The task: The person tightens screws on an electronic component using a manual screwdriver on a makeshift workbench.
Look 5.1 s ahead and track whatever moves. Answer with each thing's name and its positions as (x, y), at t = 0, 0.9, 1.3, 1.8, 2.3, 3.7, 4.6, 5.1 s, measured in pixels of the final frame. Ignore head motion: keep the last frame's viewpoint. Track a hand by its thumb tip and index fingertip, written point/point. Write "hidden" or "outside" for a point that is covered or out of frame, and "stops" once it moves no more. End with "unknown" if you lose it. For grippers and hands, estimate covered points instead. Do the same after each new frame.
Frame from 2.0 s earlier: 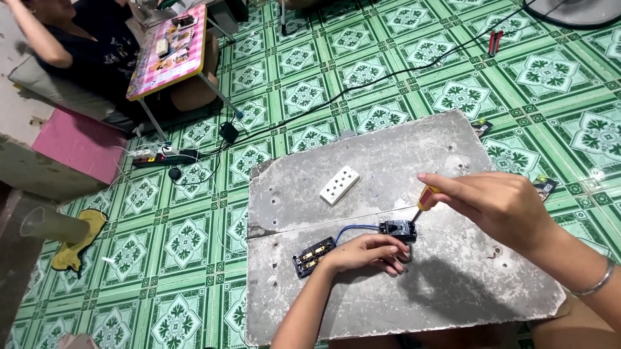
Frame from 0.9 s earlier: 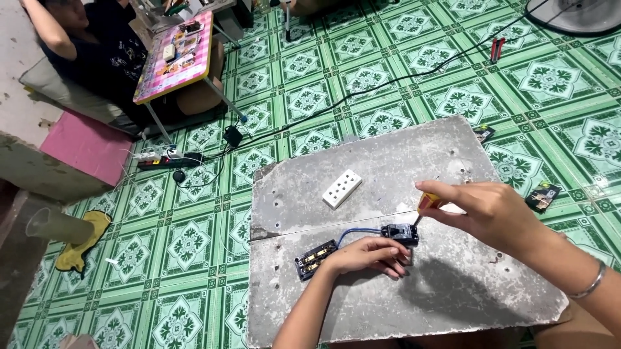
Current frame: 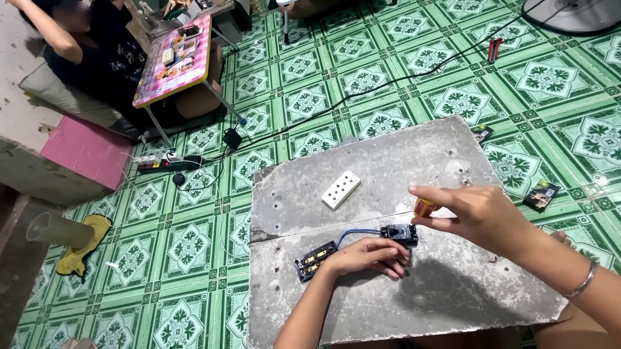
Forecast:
red and yellow screwdriver: (422, 209) (422, 209) (423, 210) (422, 209) (416, 207) (436, 236) (428, 230) (423, 231)
left hand: (396, 251)/(407, 257) (396, 250)/(407, 256) (396, 251)/(407, 256) (396, 250)/(407, 255) (394, 249)/(405, 254) (465, 342)/(489, 329) outside outside
right hand: (423, 220)/(416, 186) (424, 222)/(416, 185) (425, 224)/(415, 186) (424, 220)/(415, 187) (430, 219)/(410, 178) (442, 238)/(430, 204) (437, 233)/(429, 197) (422, 236)/(419, 194)

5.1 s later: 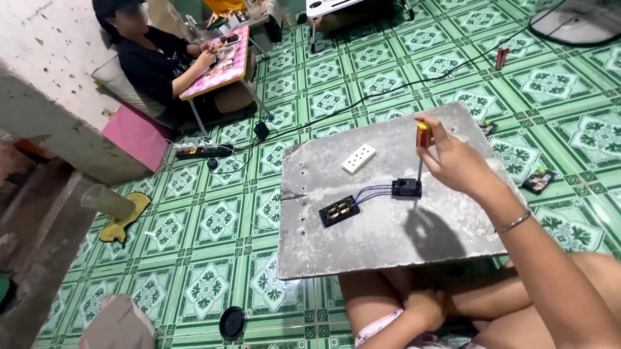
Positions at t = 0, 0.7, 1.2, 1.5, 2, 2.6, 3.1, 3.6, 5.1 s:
red and yellow screwdriver: (422, 145) (413, 145) (410, 125) (408, 121) (406, 122) (412, 115) (409, 116) (408, 122) (412, 114)
black circuit breaker: (407, 189) (411, 203) (414, 189) (410, 187) (410, 183) stops
left hand: (443, 307)/(436, 298) (422, 206)/(417, 187) (421, 186)/(416, 168) (417, 181)/(412, 165) (417, 178)/(411, 160) (416, 181)/(413, 163) (417, 177)/(412, 161) (416, 179)/(413, 160) (415, 181)/(403, 147)
right hand: (421, 151)/(419, 114) (408, 146)/(400, 126) (412, 133)/(400, 103) (407, 127)/(399, 103) (413, 130)/(392, 101) (416, 124)/(407, 87) (412, 113)/(402, 92) (413, 129)/(399, 105) (411, 116)/(403, 92)

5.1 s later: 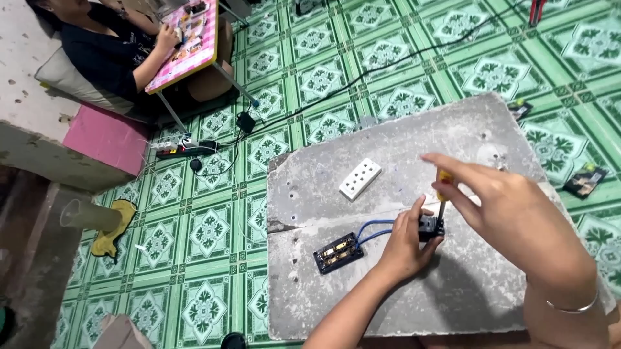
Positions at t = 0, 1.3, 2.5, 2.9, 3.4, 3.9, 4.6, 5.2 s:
red and yellow screwdriver: (443, 191) (435, 180) (433, 178) (431, 178) (433, 176) (433, 177) stops
black circuit breaker: (428, 227) (415, 208) stops
left hand: (440, 240)/(423, 197) (416, 218)/(406, 195) (408, 210)/(409, 200) (411, 210)/(411, 200) (410, 211)/(410, 200) (412, 211)/(411, 201) (406, 211)/(406, 201) (406, 212)/(410, 200)
right hand: (442, 193)/(428, 154) (444, 193)/(427, 154) (438, 190)/(422, 149) (437, 191)/(422, 151) (432, 189)/(423, 147) (433, 191)/(426, 150) (427, 188)/(417, 149) (428, 189)/(418, 149)

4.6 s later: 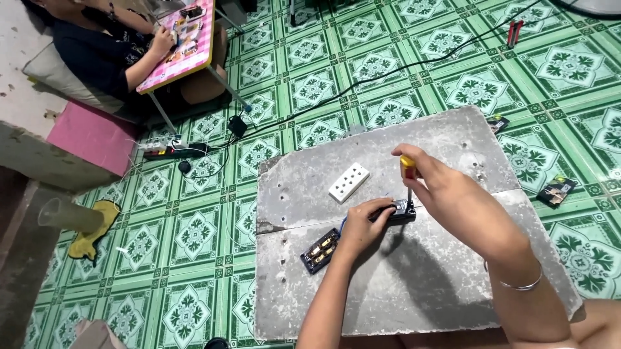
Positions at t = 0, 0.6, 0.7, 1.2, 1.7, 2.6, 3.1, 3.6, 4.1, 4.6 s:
left hand: (391, 211)/(391, 202) (391, 212)/(395, 201) (391, 213)/(394, 203) (392, 214)/(394, 201) (394, 212)/(395, 203) (396, 211)/(398, 204) (399, 212)/(402, 202) (396, 218)/(407, 200) (404, 225)/(405, 205) (399, 220)/(394, 210)
right hand: (409, 186)/(400, 149) (410, 187)/(401, 150) (414, 177)/(407, 136) (412, 181)/(403, 139) (411, 182)/(403, 135) (407, 184)/(400, 142) stops

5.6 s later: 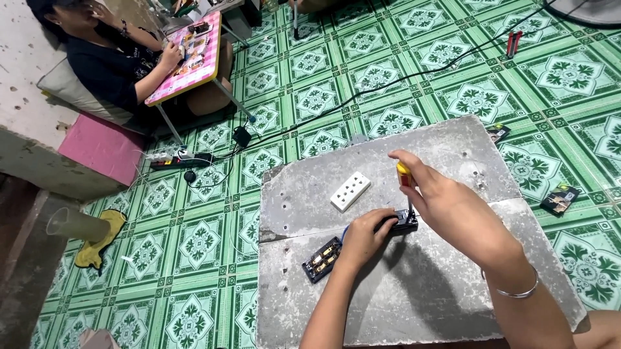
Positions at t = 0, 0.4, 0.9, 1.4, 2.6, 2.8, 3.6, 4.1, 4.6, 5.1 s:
left hand: (393, 223)/(393, 213) (392, 221)/(392, 212) (393, 221)/(392, 211) (392, 220)/(391, 210) (392, 220)/(395, 211) (393, 220)/(395, 211) (362, 201)/(349, 182) (335, 198)/(333, 184) (400, 221)/(401, 206) (401, 218)/(401, 212)

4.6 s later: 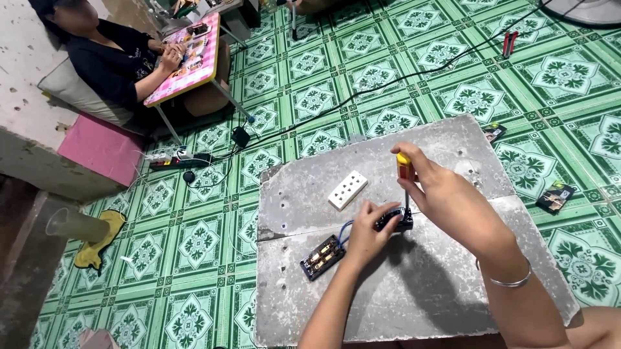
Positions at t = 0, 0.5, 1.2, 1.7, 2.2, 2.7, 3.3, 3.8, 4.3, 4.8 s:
left hand: (398, 219)/(399, 204) (399, 216)/(399, 210) (388, 219)/(389, 215) (394, 217)/(396, 209) (401, 217)/(402, 211) (396, 215)/(391, 198) (390, 220)/(396, 207) (389, 222)/(392, 217) (392, 221)/(395, 211) (394, 224)/(400, 213)
right hand: (406, 184)/(401, 149) (403, 183)/(401, 153) (407, 184)/(403, 148) (401, 186)/(395, 155) (400, 185)/(394, 153) (400, 189)/(393, 154) (401, 194)/(393, 160) stops

